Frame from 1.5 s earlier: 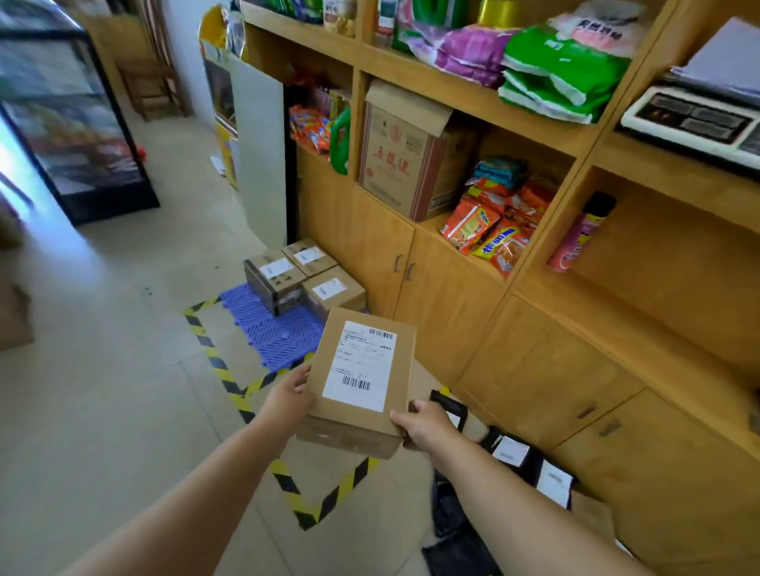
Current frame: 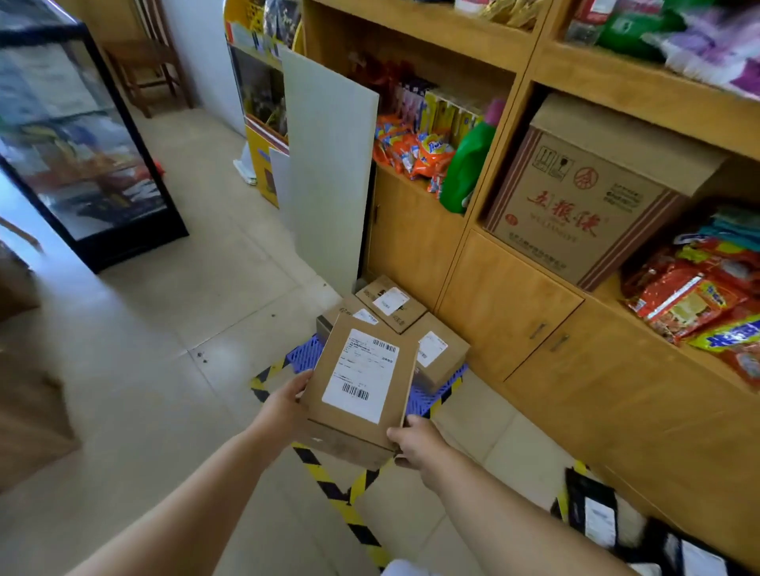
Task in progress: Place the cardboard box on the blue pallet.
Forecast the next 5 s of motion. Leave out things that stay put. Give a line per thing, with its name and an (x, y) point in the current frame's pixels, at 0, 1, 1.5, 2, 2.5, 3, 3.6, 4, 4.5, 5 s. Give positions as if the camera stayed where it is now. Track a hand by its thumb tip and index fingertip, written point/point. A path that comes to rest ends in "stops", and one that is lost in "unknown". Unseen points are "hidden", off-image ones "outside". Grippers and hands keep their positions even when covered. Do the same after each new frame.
small plain cardboard box with white label: (360, 384) (383, 324) (378, 346) (385, 376) (384, 393) (387, 396) (391, 387) (391, 378) stops
left hand: (303, 405)/(317, 375) (349, 306)/(363, 302) (348, 324)/(359, 318) (359, 358)/(366, 348) (365, 389)/(366, 385) (384, 371)/(397, 362) (377, 373)/(382, 365) (372, 357)/(382, 348) (369, 360)/(375, 338) (386, 329)/(395, 312)
right hand: (391, 431)/(390, 430) (390, 350)/(392, 345) (376, 369)/(386, 370) (383, 395)/(390, 394) (395, 414)/(402, 407) (387, 416)/(400, 425) (401, 397)/(409, 394) (388, 394)/(415, 392) (384, 391)/(410, 383) (413, 358)/(434, 353)

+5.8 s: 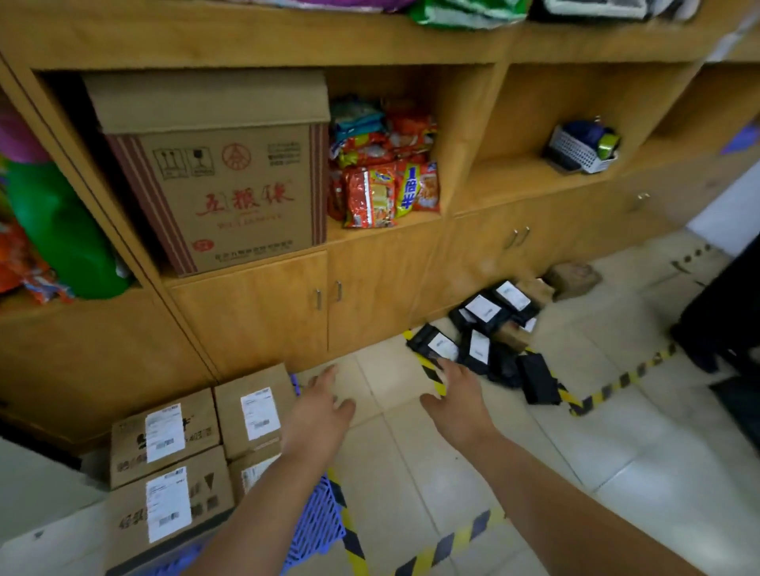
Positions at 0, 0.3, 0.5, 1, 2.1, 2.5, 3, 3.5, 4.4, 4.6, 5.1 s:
cardboard box with purple 3+2 print: (572, 279) (572, 279) (572, 279) (572, 279) (572, 279) (572, 279) (572, 279) (572, 279) (569, 276) (569, 279) (597, 269)
left hand: (348, 393)/(335, 356) (514, 381)/(492, 343) (595, 371)/(570, 336) (652, 297)/(631, 279) (736, 239)/(717, 234) (709, 214)/(693, 210) (679, 194)/(666, 193) (648, 220)/(634, 219) (573, 280)/(565, 278) (569, 281)/(559, 279) (597, 267)/(580, 264)
right hand: (425, 392)/(442, 354) (600, 396)/(604, 362) (683, 385)/(677, 358) (737, 315)/(729, 303) outside outside/(752, 223) (723, 208)/(721, 203) (678, 225)/(674, 224) (591, 272)/(590, 270) (593, 273)/(592, 272) (627, 255)/(625, 257)

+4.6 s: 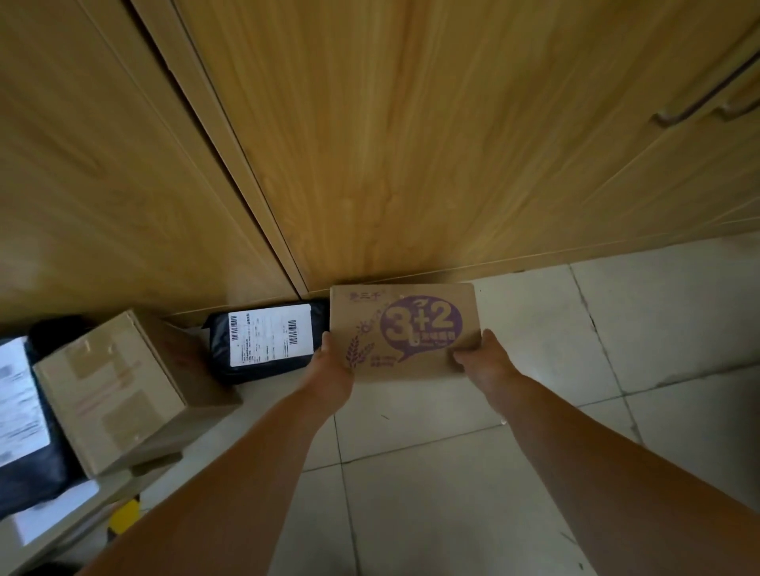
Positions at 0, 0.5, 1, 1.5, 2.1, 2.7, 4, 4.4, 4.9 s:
cardboard box with purple 3+2 print: (405, 331) (411, 381) hidden hidden hidden hidden hidden hidden hidden
left hand: (343, 367)/(332, 341) (296, 435)/(268, 370) unknown
right hand: (455, 355)/(467, 342) (541, 400)/(546, 384) unknown

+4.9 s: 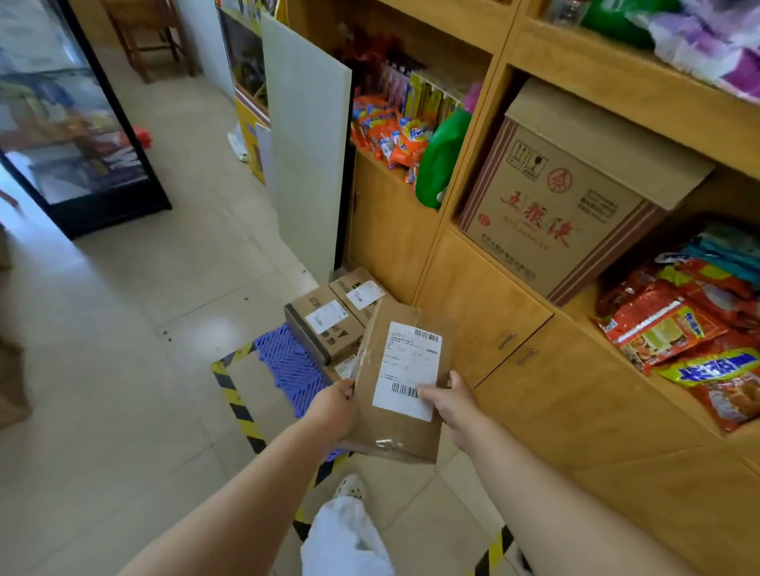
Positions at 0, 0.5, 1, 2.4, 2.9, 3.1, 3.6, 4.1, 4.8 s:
cardboard box with purple 3+2 print: (401, 380) (380, 335) (364, 357) (363, 370) (364, 370) (364, 371) (363, 367) (364, 370) (363, 377)
left hand: (347, 401)/(358, 376) (342, 336)/(352, 333) (341, 340)/(338, 339) (338, 352)/(325, 335) (334, 347)/(339, 333) (334, 349)/(339, 335) (318, 312)/(319, 294) (311, 311)/(316, 290) (335, 294)/(330, 276)
right hand: (419, 392)/(431, 375) (395, 334)/(411, 319) (377, 353)/(390, 340) (370, 375)/(404, 373) (367, 374)/(398, 372) (368, 377)/(399, 376) (355, 347)/(382, 347) (354, 345)/(380, 350) (390, 337)/(407, 348)

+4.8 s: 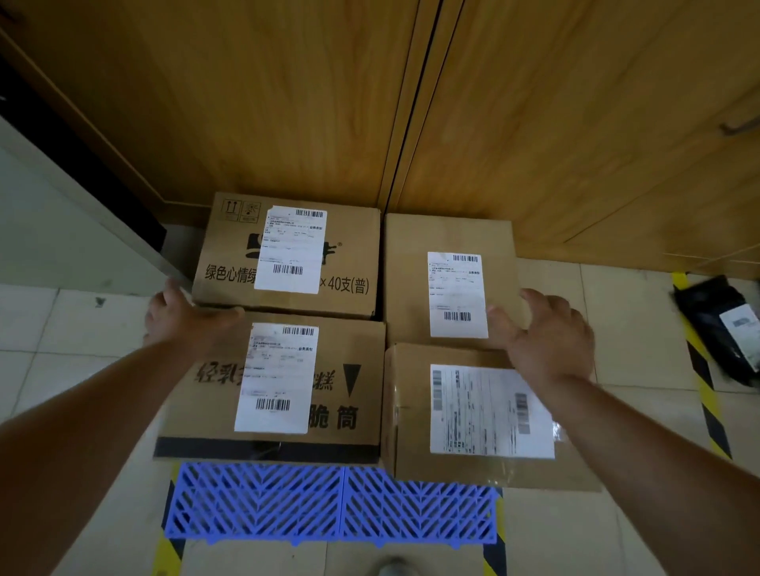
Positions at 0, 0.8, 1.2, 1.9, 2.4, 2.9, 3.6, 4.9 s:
left hand: (239, 309)/(175, 277) (263, 302)/(222, 276) (336, 322)/(311, 243) (359, 347)/(344, 277) (332, 371)/(298, 292) (275, 507)/(301, 390) (409, 484)/(447, 383) unknown
right hand: (494, 304)/(527, 288) (481, 341)/(505, 287) (427, 326)/(422, 269) (420, 333)/(412, 286) (438, 328)/(441, 288) (415, 411)/(439, 364) (486, 438)/(506, 379) unknown

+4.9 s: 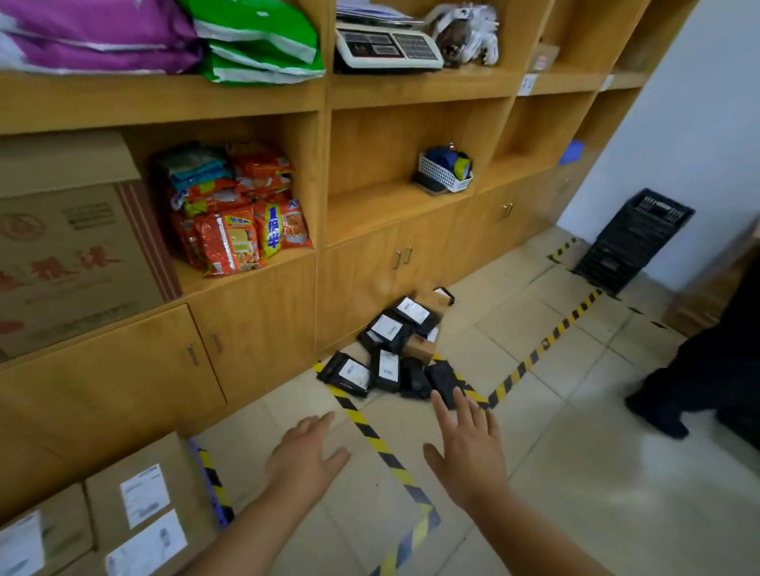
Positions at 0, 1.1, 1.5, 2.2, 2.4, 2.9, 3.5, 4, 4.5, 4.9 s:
cardboard box with red M print and white label: (422, 344) (422, 344) (422, 344) (422, 344) (422, 344) (422, 344) (423, 347) (432, 345) (435, 321) (440, 269)
left hand: (349, 438)/(333, 400) (475, 274)/(464, 260) (497, 272)/(479, 263) (461, 272)/(446, 268) (452, 287)/(439, 285) (432, 330)/(419, 328) (426, 344)/(413, 347) (432, 341)/(417, 341) (434, 317)/(421, 315) (441, 260)/(441, 261)
right hand: (421, 439)/(434, 385) (525, 283)/(534, 261) (545, 272)/(543, 254) (488, 269)/(482, 259) (472, 281)/(466, 273) (437, 318)/(435, 309) (428, 330)/(428, 316) (442, 328)/(443, 318) (453, 307)/(452, 301) (466, 256)/(459, 251)

